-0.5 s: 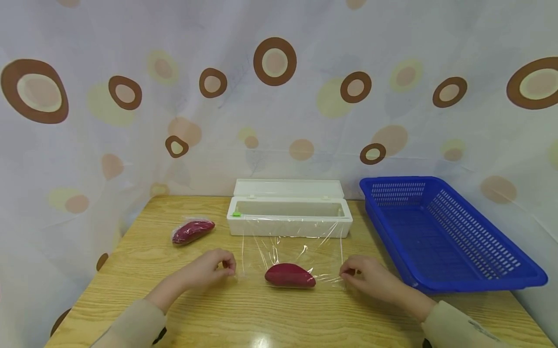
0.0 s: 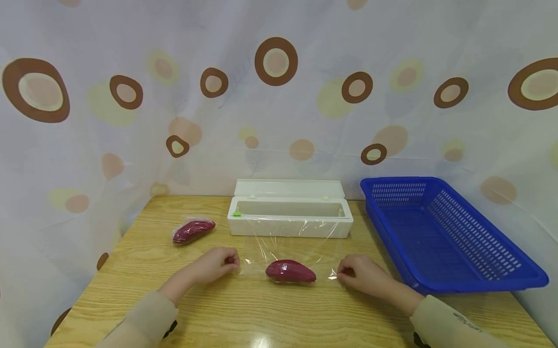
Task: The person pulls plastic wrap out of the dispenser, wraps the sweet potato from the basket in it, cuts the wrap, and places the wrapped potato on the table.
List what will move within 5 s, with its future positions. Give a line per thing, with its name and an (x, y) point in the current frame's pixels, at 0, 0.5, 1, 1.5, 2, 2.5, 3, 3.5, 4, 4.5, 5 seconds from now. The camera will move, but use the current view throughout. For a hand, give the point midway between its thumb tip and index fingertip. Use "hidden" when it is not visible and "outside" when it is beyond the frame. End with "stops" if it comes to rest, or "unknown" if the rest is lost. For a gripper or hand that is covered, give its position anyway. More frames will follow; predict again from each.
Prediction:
purple sweet potato: (290, 272) (290, 272) (290, 272) (290, 272) (291, 277) (291, 271) (290, 269) (291, 265) (291, 262) (290, 256) (290, 251)
clear plastic wrap sheet: (290, 254) (290, 254) (290, 255) (291, 258) (291, 258) (291, 254) (290, 252) (291, 250) (291, 248) (290, 245) (290, 242)
left hand: (246, 263) (246, 268) (243, 263) (258, 274) (269, 275) (272, 269) (275, 266) (278, 264) (280, 261) (283, 254) (283, 250)
right hand: (343, 272) (342, 274) (344, 271) (333, 276) (319, 282) (317, 274) (311, 274) (313, 266) (313, 260) (312, 253) (307, 246)

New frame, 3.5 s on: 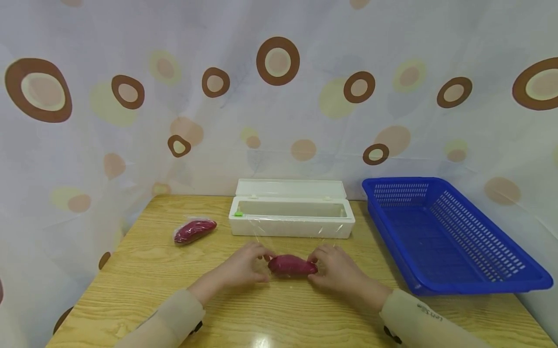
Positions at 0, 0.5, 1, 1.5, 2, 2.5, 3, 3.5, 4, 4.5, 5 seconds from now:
purple sweet potato: (292, 265) (292, 262) (292, 257) (291, 252) (291, 249) (291, 250) (290, 248) (291, 248) (291, 245) stops
clear plastic wrap sheet: (292, 250) (292, 249) (292, 245) (291, 242) (289, 241) (286, 240) (285, 239) (291, 240) (291, 239) (290, 239) (285, 237)
left hand: (280, 264) (282, 262) (284, 255) (284, 250) (278, 249) (262, 244) (267, 235) (293, 244) (292, 240) (290, 240) (276, 233)
right hand: (314, 266) (314, 261) (313, 253) (308, 246) (303, 248) (303, 246) (302, 244) stops

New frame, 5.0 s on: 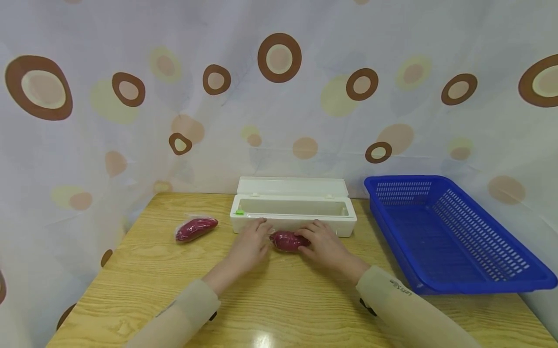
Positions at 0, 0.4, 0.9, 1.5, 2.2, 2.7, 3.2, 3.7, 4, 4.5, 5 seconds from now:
clear plastic wrap sheet: (286, 236) (282, 235) (280, 235) (279, 233) (278, 233) (267, 235) stops
left hand: (278, 232) (275, 228) (258, 214) (245, 209) (244, 208) (244, 208) (248, 208) stops
right hand: (302, 239) (302, 237) (302, 236) (301, 237) (301, 238) (289, 226) (269, 207) (252, 204) (248, 206) (247, 209) (248, 211)

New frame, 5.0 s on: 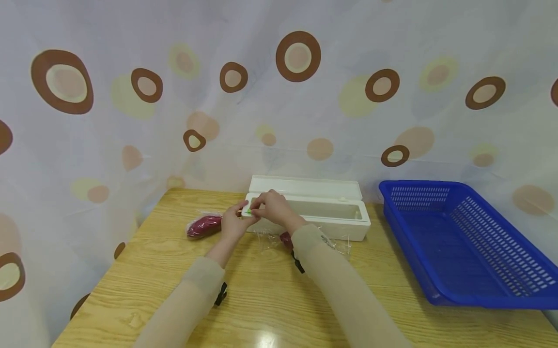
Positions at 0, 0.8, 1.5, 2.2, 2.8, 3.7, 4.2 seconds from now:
green slide cutter: (250, 212) (257, 212) stops
right hand: (259, 210) (267, 210) stops

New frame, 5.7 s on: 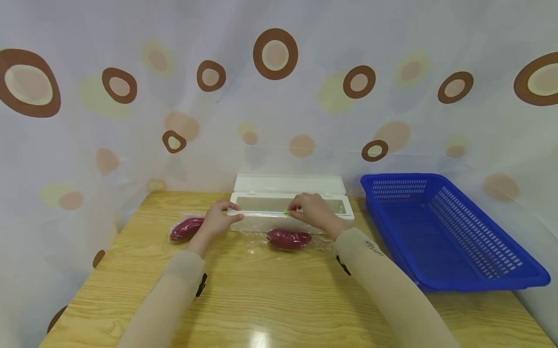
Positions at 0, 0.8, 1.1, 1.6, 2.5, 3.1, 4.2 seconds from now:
green slide cutter: (287, 213) (319, 213) (322, 214) (340, 214) (346, 215) stops
right hand: (294, 212) (325, 213) (329, 213) (347, 213) (353, 212) (353, 213) (341, 217)

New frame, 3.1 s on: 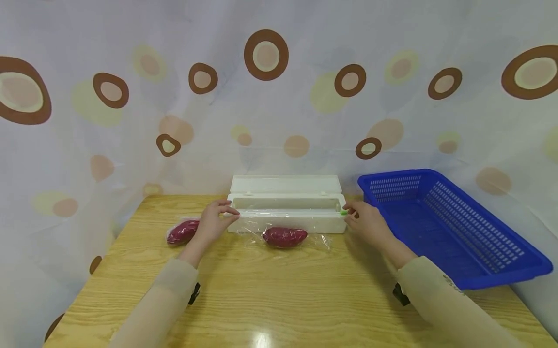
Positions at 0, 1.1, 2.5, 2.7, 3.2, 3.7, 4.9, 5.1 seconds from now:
purple sweet potato: (284, 237) (284, 237) (282, 241) (282, 241) (282, 245) (283, 243) (284, 259) (285, 259)
clear plastic wrap sheet: (285, 230) (284, 229) (282, 241) (282, 241) (282, 245) (283, 243) (284, 259) (285, 259)
left hand: (246, 213) (243, 215) (237, 239) (238, 240) (240, 243) (238, 241) (280, 256) (278, 256)
right hand: (349, 211) (337, 215) (338, 241) (338, 243) (334, 249) (338, 249) (305, 255) (306, 257)

